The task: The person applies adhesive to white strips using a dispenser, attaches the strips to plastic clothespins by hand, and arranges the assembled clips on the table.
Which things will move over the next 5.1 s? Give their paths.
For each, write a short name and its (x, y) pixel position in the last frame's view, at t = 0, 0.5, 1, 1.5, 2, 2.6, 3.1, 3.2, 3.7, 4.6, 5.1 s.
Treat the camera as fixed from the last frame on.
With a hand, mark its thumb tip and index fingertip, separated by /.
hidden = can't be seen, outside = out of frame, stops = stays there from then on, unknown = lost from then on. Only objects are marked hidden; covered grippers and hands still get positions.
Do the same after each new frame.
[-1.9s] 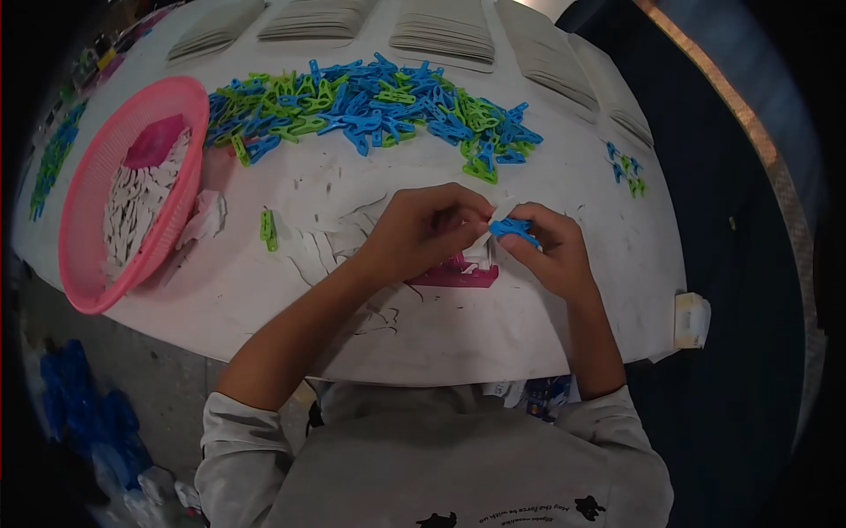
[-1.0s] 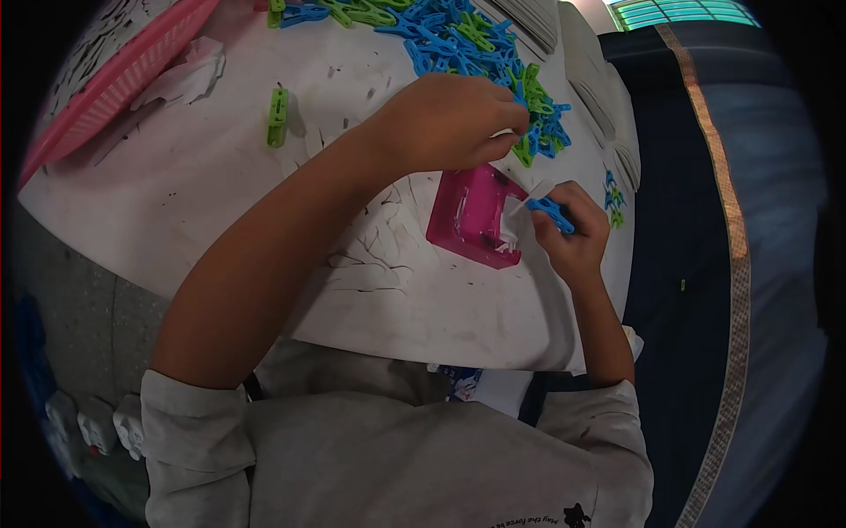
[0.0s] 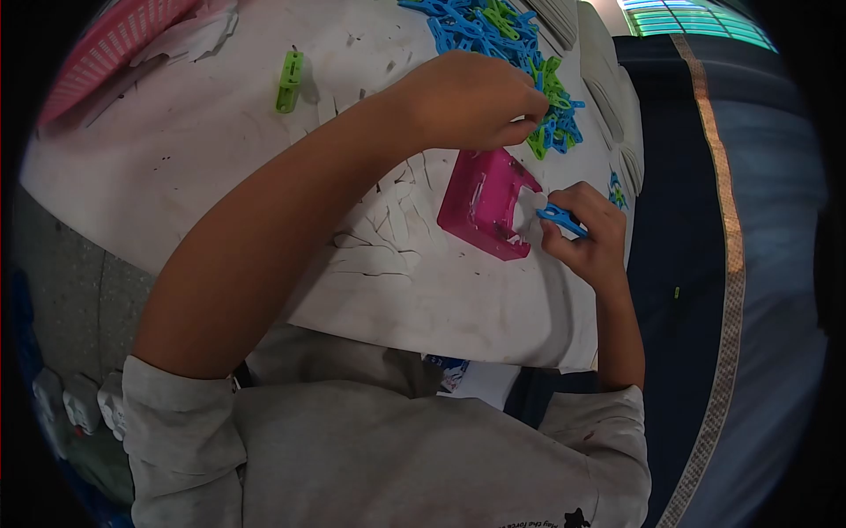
blue plastic clothespin: (563, 219) (560, 222) (558, 224) (559, 226) (563, 229) (566, 234) (622, 252) (621, 254) (613, 261) (644, 259) (663, 249)
white strip: (537, 213) (534, 219) (532, 223) (534, 223) (538, 221) (543, 228) (620, 248) (620, 257) (613, 265) (634, 246) (661, 243)
left hand: (523, 124)/(523, 117) (517, 126)/(515, 118) (519, 129)/(517, 122) (517, 128)/(514, 121) (515, 124)/(514, 123) (510, 129)/(504, 124) (510, 131)/(506, 123) (511, 131)/(508, 122) (508, 130)/(507, 124) (507, 125)/(508, 120) (519, 131)/(518, 127)
right hand: (544, 222)/(549, 203) (542, 226)/(546, 205) (543, 228)/(546, 209) (545, 230)/(545, 210) (552, 236)/(551, 217) (561, 243)/(558, 227) (608, 263)/(609, 232) (612, 272)/(610, 235) (604, 283)/(612, 244) (637, 257)/(662, 241) (663, 253)/(668, 250)

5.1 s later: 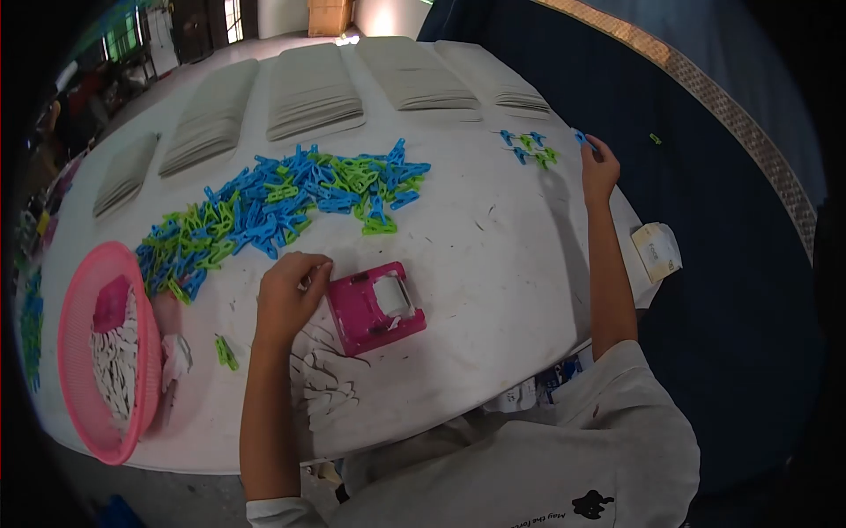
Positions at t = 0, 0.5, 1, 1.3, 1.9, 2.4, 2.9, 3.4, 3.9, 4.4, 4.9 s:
blue plastic clothespin: (583, 140) (582, 168) (576, 170) (576, 171) (573, 170) (572, 170) (572, 169) (570, 168) (558, 173) stops
white strip: (576, 137) (572, 166) (567, 168) (567, 168) (565, 166) (564, 165) (564, 165) (562, 165) (553, 168) stops
white strip: hidden hidden hidden hidden hidden hidden hidden hidden hidden (306, 319) (360, 277)
left hand: (326, 267)/(325, 265) (328, 271)/(327, 265) (330, 275)/(330, 270) (330, 275)/(331, 270) (333, 276)/(332, 270) (333, 275)/(332, 270) (334, 276)/(333, 270) (333, 275)/(333, 271) (306, 286)/(301, 271) (296, 320)/(294, 311) (339, 290)/(339, 275)
right hand: (583, 145)/(585, 136) (574, 172)/(580, 171) (567, 177)/(573, 174) (569, 180)/(574, 181) (568, 179)/(570, 180) (566, 177)/(569, 179) (567, 177)/(570, 179) (566, 179)/(570, 180) (566, 183)/(574, 186) (527, 183)/(530, 172) (384, 273)/(372, 259)

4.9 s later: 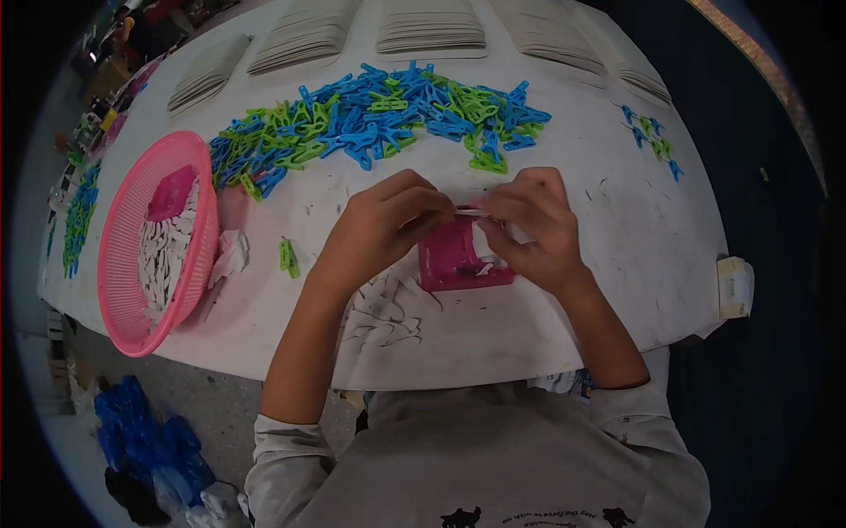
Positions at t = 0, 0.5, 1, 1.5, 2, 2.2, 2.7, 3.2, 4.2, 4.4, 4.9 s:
white strip: (468, 211) (486, 209) (484, 209) (481, 208) (478, 220) (481, 223) (485, 229) (489, 230) (500, 228) (507, 225) (495, 218)
left hand: (440, 219)/(445, 203) (473, 226)/(471, 200) (471, 221)/(471, 197) (469, 221)/(469, 196) (462, 231)/(469, 212) (461, 231)/(471, 215) (463, 236)/(469, 219) (463, 238)/(468, 222) (469, 237)/(469, 225) (470, 237)/(472, 226) (476, 236)/(476, 223)
right hand: (493, 214)/(488, 195) (491, 229)/(491, 216) (489, 231)/(489, 213) (493, 229)/(491, 215) (500, 232)/(493, 220) (503, 233)/(494, 222) (509, 235)/(496, 225) (509, 235)/(499, 225) (521, 232)/(510, 224) (526, 228)/(516, 213) (498, 218)/(501, 197)

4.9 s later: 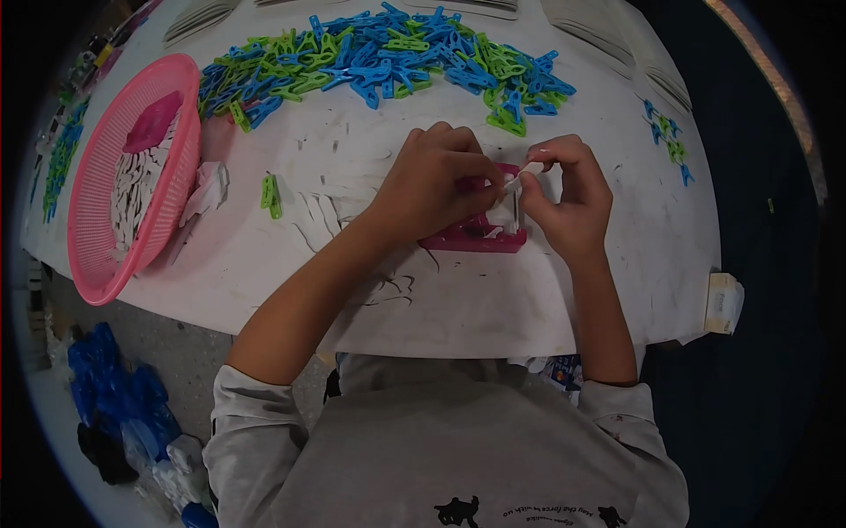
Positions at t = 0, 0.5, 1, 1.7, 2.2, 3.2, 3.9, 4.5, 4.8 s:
white strip: (517, 180) (524, 188) (470, 119) hidden hidden (379, 66) (437, 112) (426, 110) (439, 116)
blue plastic clothespin: hidden hidden hidden hidden hidden hidden (552, 108) (560, 116) (560, 125)
left hand: (490, 196)/(493, 182) (505, 200)/(510, 181) (462, 132)/(457, 123) (358, 80)/(345, 76) (342, 83)/(329, 84) (375, 80)/(370, 75) (428, 121)/(421, 108) (421, 115)/(414, 109) (429, 121)/(424, 108)
right hand: (521, 179)/(530, 156) (525, 183)/(550, 145) (666, 186)/(584, 102) (223, 295)/(196, 265) (221, 178)/(220, 171) (528, 86)/(533, 95) (530, 129)/(536, 98) (549, 123)/(561, 113) (568, 133)/(562, 105)

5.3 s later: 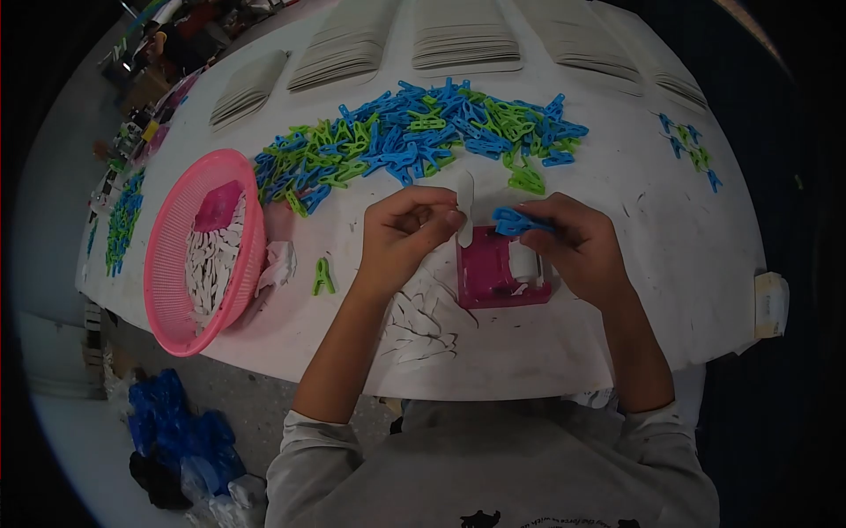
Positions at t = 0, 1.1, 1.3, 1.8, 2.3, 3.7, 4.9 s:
white strip: (465, 209) (486, 226) (486, 226) (486, 227) (486, 227) (487, 229) (499, 239)
blue plastic clothespin: (518, 222) (511, 235) (512, 235) (511, 236) (512, 235) (508, 234) (521, 241)
left hand: (453, 221)/(453, 201) (474, 238)/(473, 219) (475, 239)/(475, 220) (475, 240)/(475, 220) (475, 240)/(475, 221) (476, 237)/(477, 219) (484, 245)/(489, 232)
right hand: (520, 240)/(515, 209) (509, 252)/(507, 220) (509, 253)/(507, 221) (510, 254)/(506, 222) (509, 253)/(506, 223) (512, 241)/(501, 228) (511, 250)/(504, 231)

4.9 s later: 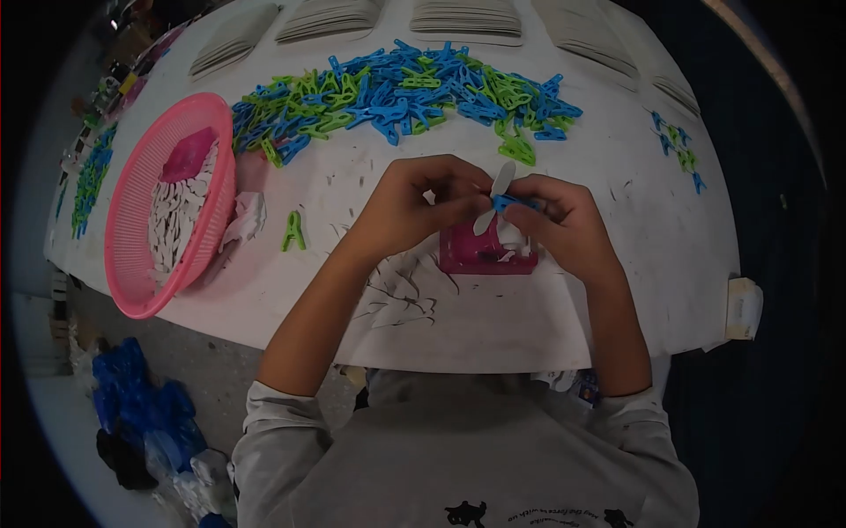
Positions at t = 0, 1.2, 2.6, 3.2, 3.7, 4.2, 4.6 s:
white strip: (494, 199) (508, 206) (516, 224) (520, 227) (522, 227) (527, 226) (535, 225)
blue plastic clothespin: (517, 205) (527, 208) (534, 220) (538, 222) (540, 224) (547, 224) (555, 223)
left hand: (479, 204)/(485, 191) (454, 190)/(443, 190) stops
right hand: (507, 211)/(499, 193) (516, 217)/(510, 198) (528, 231)/(515, 210) (532, 233)/(520, 213) (535, 233)/(521, 214) (541, 233)/(531, 216) (551, 233)/(539, 218)

